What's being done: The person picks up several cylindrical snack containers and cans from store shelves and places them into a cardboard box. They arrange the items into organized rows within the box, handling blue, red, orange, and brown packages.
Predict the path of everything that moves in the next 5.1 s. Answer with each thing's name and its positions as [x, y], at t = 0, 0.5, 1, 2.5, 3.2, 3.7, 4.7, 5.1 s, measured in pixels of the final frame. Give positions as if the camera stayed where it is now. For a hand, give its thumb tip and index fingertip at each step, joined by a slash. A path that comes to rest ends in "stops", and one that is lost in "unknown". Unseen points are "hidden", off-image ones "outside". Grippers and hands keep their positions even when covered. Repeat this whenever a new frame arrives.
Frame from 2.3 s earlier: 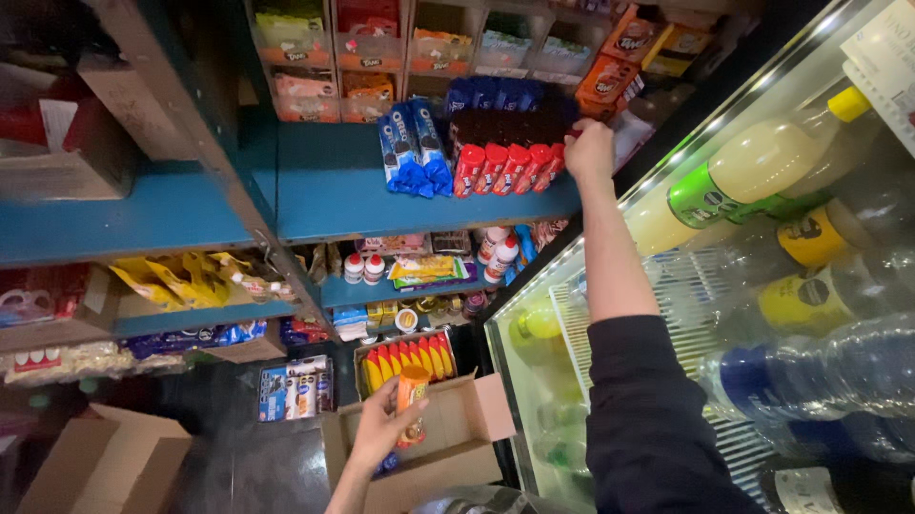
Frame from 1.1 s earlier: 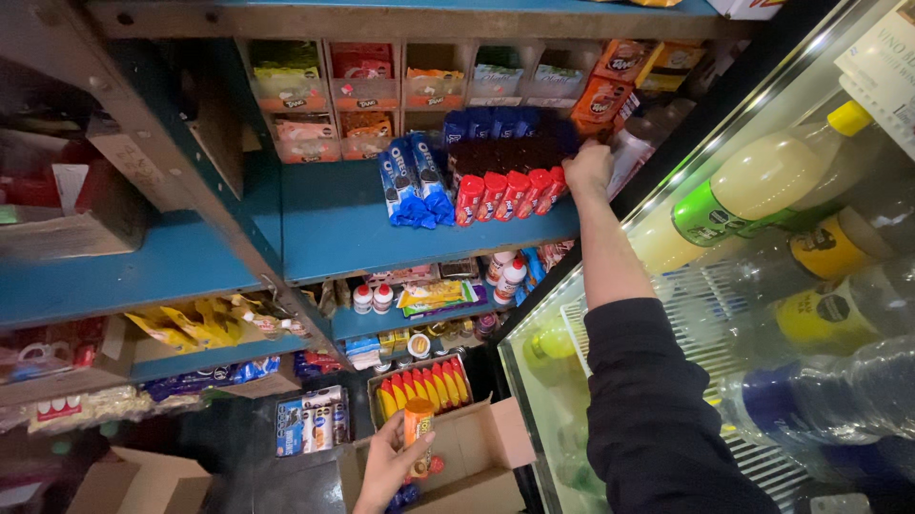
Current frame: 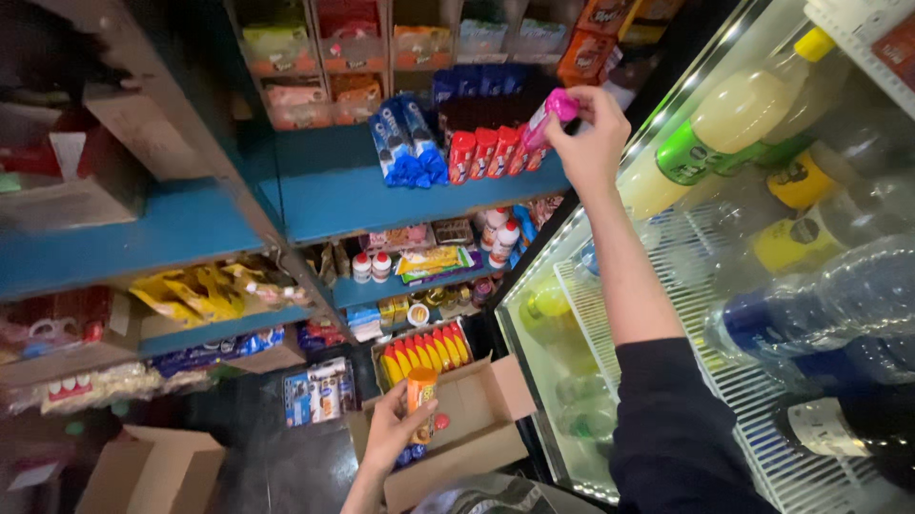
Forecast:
orange cookie tube: [420, 404] [384, 430] [370, 479] [391, 479] [409, 412] [394, 420] [375, 412] [375, 412]
pink cookie tube: [549, 119] [482, 300] [463, 418] [378, 427] stops
left hand: [435, 402]/[431, 384] [400, 436]/[389, 413] [389, 489]/[376, 470] [414, 488]/[404, 483] [417, 489]/[415, 490] [412, 503]/[410, 500] [386, 480]/[382, 470] [423, 423]/[421, 413]
right hand: [557, 115]/[564, 96] [490, 306]/[499, 288] [471, 425]/[472, 402] [393, 442]/[392, 459] [417, 409]/[426, 406] [392, 423]/[400, 423] [447, 458]/[437, 434] [491, 373]/[477, 361]

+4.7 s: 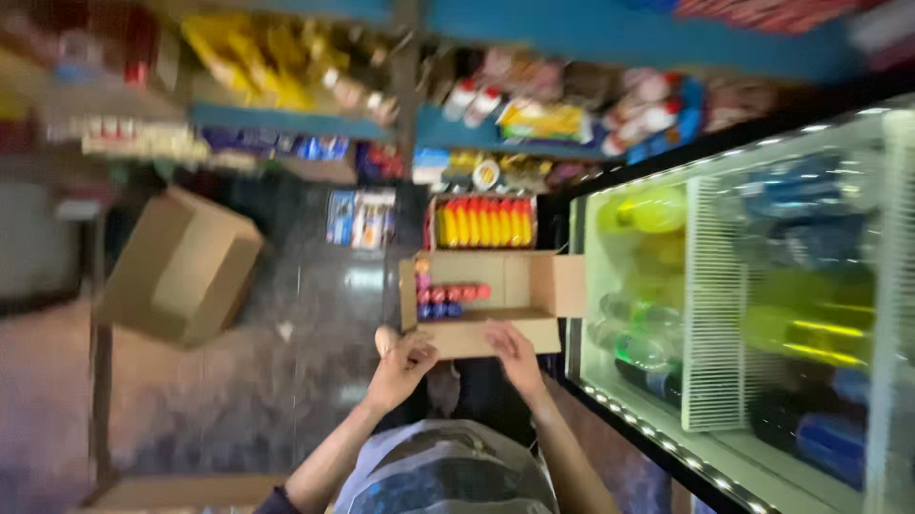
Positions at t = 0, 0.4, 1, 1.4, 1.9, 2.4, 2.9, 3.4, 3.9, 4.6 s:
red cookie tube: hidden outside outside [851, 9] [667, 181] [568, 274] [538, 291] [511, 293] [478, 311] [471, 346]
red cookie tube: hidden outside outside outside outside outside outside [776, 89] [564, 271] [499, 294]
left hand: [435, 355]/[431, 342] [494, 319]/[492, 306] [582, 278]/[577, 257] [572, 282]/[570, 261] [591, 258]/[562, 214] [570, 272]/[557, 245] [548, 289]/[530, 265] [517, 291]/[499, 265] [489, 318]/[477, 305] [485, 352]/[475, 341]
right hand: [491, 345]/[488, 321] [576, 288]/[564, 268] [802, 14]/outside [816, 2]/outside [628, 153]/[638, 140] [688, 98]/[697, 82] [772, 10]/outside [755, 80]/[814, 60] [557, 274]/[571, 253] [498, 304]/[502, 290]

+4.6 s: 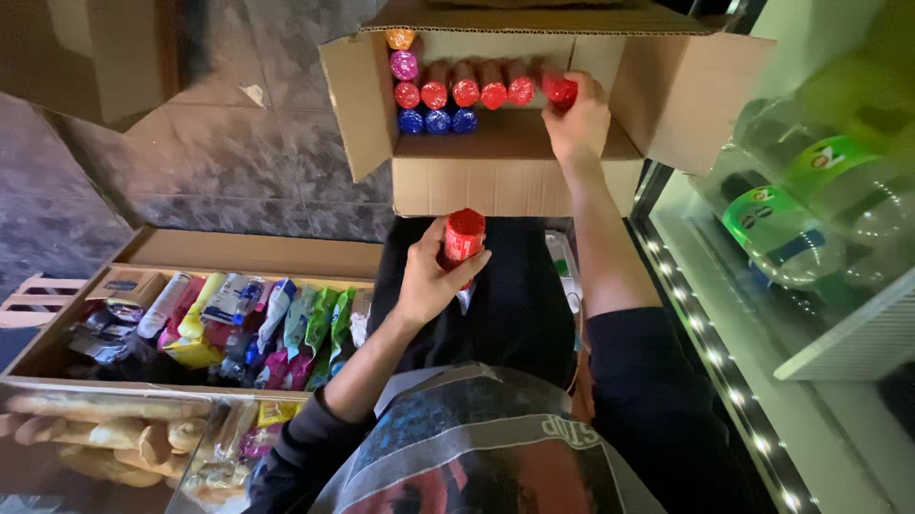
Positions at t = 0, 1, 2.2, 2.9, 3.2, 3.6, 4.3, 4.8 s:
red cookie tube: [462, 243] [505, 204] [585, 87] [577, 90] [576, 88] [569, 93] [564, 101] [564, 101]
left hand: [486, 254]/[473, 228] [513, 229]/[494, 172] [496, 227]/[486, 194] [495, 227]/[484, 195] [493, 231]/[481, 197] [481, 241]/[471, 209] [427, 274]/[420, 236] [451, 264]/[446, 217]
right hand: [552, 105]/[565, 77] [504, 210]/[506, 185] [573, 88]/[590, 85] [568, 83]/[579, 95] [564, 82]/[580, 96] [579, 87]/[584, 94] [544, 180]/[557, 159] [644, 205]/[649, 178]

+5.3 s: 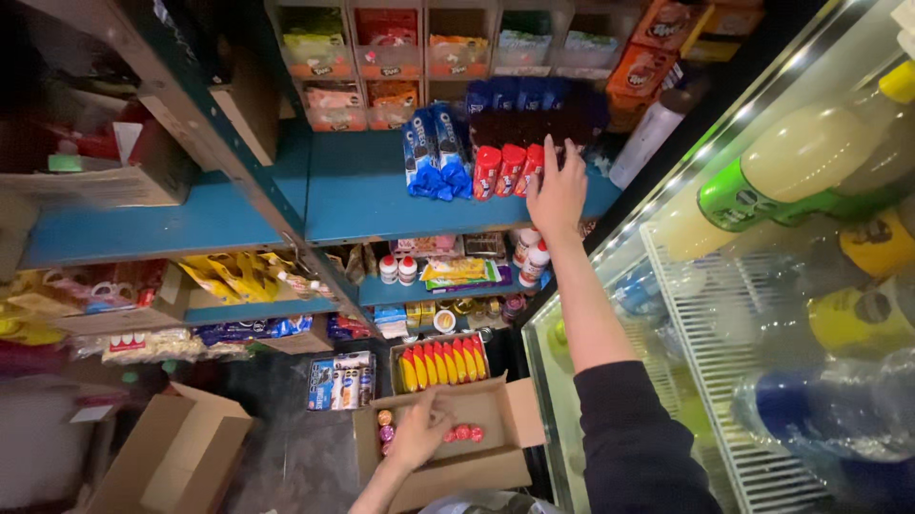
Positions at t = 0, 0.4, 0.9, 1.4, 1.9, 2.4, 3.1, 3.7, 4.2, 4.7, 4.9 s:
red cookie tube: [530, 168] [534, 183] [550, 312] [556, 331] [530, 338] [508, 437] [494, 433] [490, 418] [479, 407] stops
red cookie tube: [486, 173] [486, 173] [486, 173] [486, 170] [478, 256] [458, 474] [452, 499] [454, 473] [475, 465] [500, 407] [495, 407]
left hand: [453, 417]/[450, 390] [464, 307]/[460, 296] [486, 177]/[487, 137] [483, 182]/[483, 148] [490, 271]/[469, 231] [468, 493]/[452, 449] [457, 509]/[449, 474] [460, 479]/[450, 452] [480, 479]/[470, 447] [495, 434]/[495, 422] [494, 437]/[496, 422]
right hand: [536, 173]/[548, 136] [526, 186]/[544, 172] [542, 311]/[565, 292] [549, 330]/[571, 312] [527, 339]/[542, 325] [503, 443]/[516, 422] [493, 445]/[502, 428] [494, 430]/[500, 419] [476, 472]/[480, 456] [502, 418]/[503, 406] [500, 409]/[497, 408]

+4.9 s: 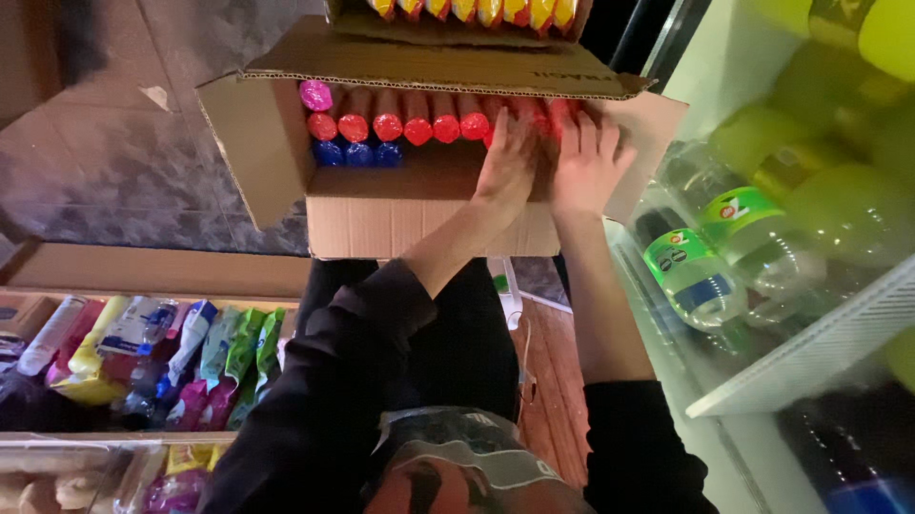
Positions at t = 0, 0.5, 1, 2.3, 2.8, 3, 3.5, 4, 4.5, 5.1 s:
red cookie tube: [529, 114] [516, 117] [517, 133] stops
left hand: [532, 156]/[545, 128] [524, 170]/[531, 141] [511, 205]/[516, 196] [354, 412]/[366, 371] outside outside [514, 381]/[532, 361] [478, 380]/[483, 322] outside unknown
right hand: [571, 126]/[565, 120] [552, 121]/[546, 123] [559, 176]/[562, 148] [517, 385]/[544, 360] unknown

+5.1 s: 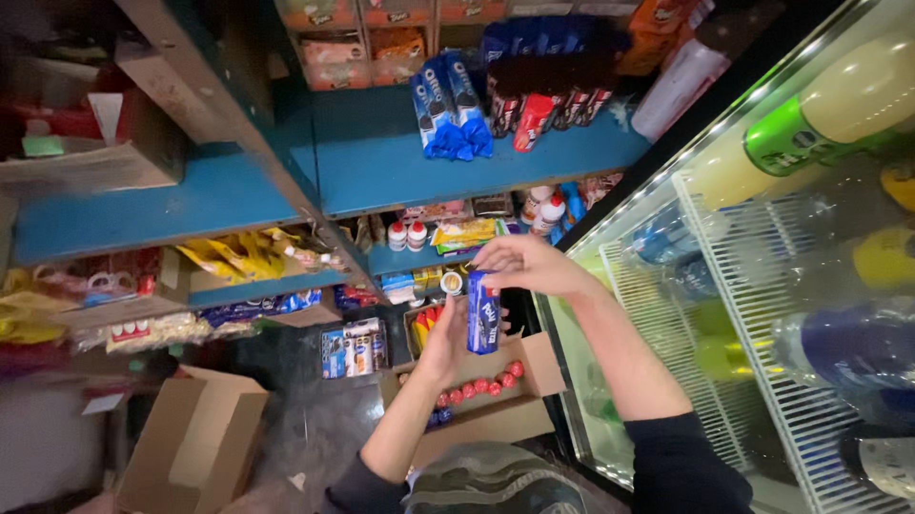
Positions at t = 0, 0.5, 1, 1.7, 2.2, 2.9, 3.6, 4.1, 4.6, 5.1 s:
blue cookie tube: [483, 311] [500, 293] [505, 298] [481, 323] [436, 381] [423, 460] [459, 492] [452, 463] [479, 452] [497, 409]
blue cookie tube: hidden hidden hidden [628, 44] [574, 208] [480, 420] [470, 419] [468, 419] [458, 413] [458, 413]
left hand: [447, 293]/[489, 294] [485, 271]/[520, 268] [490, 275]/[520, 270] [461, 305]/[493, 303] [426, 374]/[433, 352] [411, 444]/[421, 440] [449, 480]/[455, 473] [441, 453]/[447, 448] [481, 447]/[469, 438] [463, 452]/[446, 439]
right hand: [480, 284]/[472, 260] [599, 87]/[600, 80] [613, 38]/[610, 27] [639, 53]/[638, 13] [576, 220]/[595, 204] [486, 433]/[491, 412] [468, 428]/[477, 415] [461, 423]/[472, 415] [477, 435]/[474, 433] [497, 412]/[497, 396]

